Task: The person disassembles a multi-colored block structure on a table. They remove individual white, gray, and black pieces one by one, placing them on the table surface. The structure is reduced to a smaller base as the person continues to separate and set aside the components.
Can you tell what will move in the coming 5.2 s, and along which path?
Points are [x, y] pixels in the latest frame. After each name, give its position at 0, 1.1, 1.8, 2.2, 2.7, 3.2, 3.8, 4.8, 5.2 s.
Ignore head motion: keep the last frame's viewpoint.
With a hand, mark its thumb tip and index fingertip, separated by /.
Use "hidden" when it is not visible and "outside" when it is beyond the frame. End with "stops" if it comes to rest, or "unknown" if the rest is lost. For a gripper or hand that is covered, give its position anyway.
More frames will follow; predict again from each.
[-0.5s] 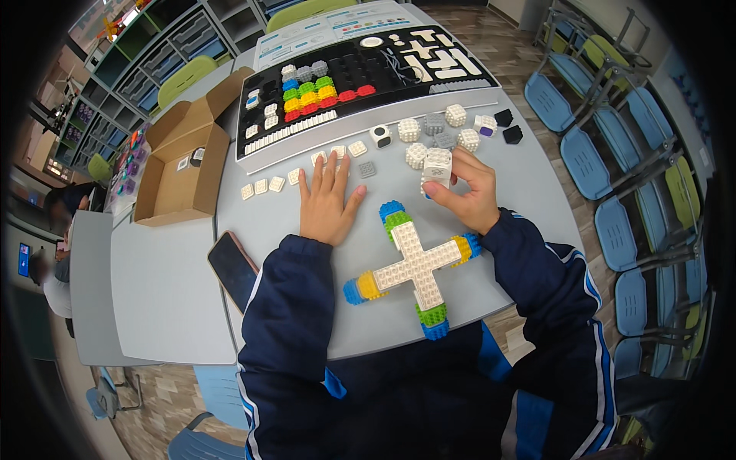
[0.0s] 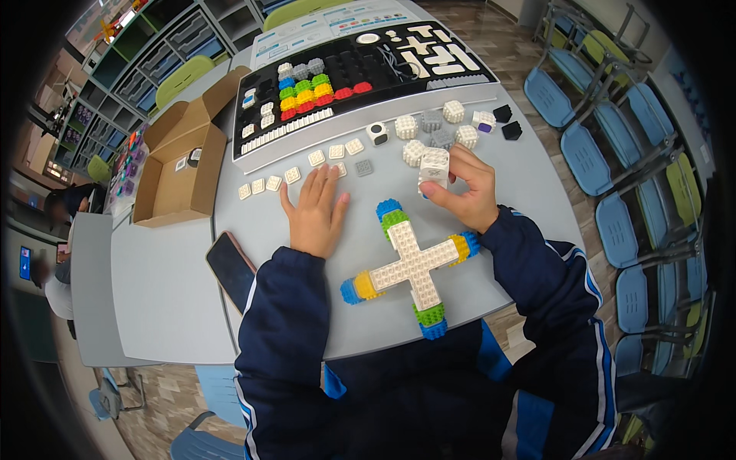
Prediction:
white block assembly with blue face: [434, 170] [429, 172] [425, 167] [412, 171] [384, 179] [382, 178] [289, 172] stops
left hand: [343, 198]/[333, 168] [324, 186]/[306, 161] [327, 181]/[312, 157] [371, 205]/[364, 169] [384, 187]/[376, 163] [385, 187]/[376, 164] [295, 171]/[281, 157] [373, 275]/[340, 206] [402, 311]/[357, 198]
right hand: [421, 187]/[443, 180] [418, 189]/[434, 182] [416, 186]/[420, 173] [407, 199]/[409, 182] [388, 201]/[394, 180] [387, 201]/[398, 182] [393, 189]/[394, 167] [431, 314]/[392, 244] [408, 299]/[381, 247]

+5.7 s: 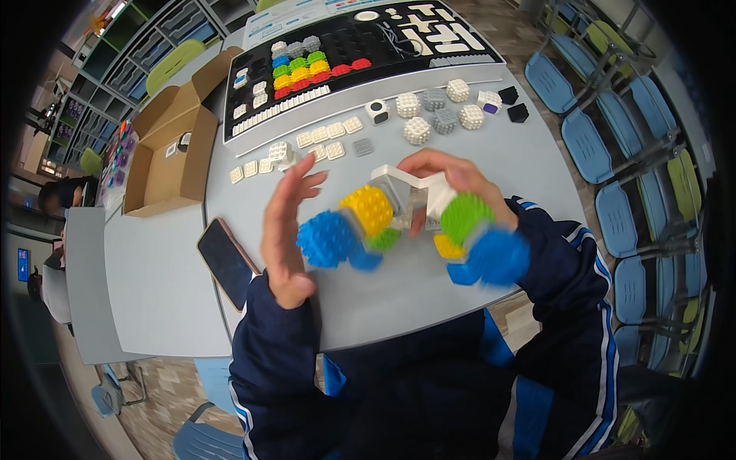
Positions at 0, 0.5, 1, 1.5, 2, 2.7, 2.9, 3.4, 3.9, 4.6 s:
cross-shaped block structure with colored legs: [412, 207] [410, 228] [395, 218] [388, 212] [387, 214] [389, 217] [389, 218] [389, 217] [387, 215] [390, 221]
blue, yellow and gray block leg: [455, 258] [470, 238] [447, 215] [435, 196] [434, 195] [435, 198] [435, 197] [434, 195] [433, 197] [456, 174]
left hand: [311, 281]/[292, 166] [377, 251]/[359, 208] [370, 240]/[346, 207] [362, 229]/[341, 202] [367, 232]/[345, 201] [369, 237]/[348, 203] stops
right hand: [448, 166]/[393, 176] [423, 149]/[385, 194] [461, 114]/[419, 156] [439, 217]/[420, 169] [428, 224]/[415, 151] [425, 223]/[426, 188] [426, 221]/[430, 188] [425, 217]/[431, 188] [429, 202]/[442, 179] [466, 139]/[464, 150]

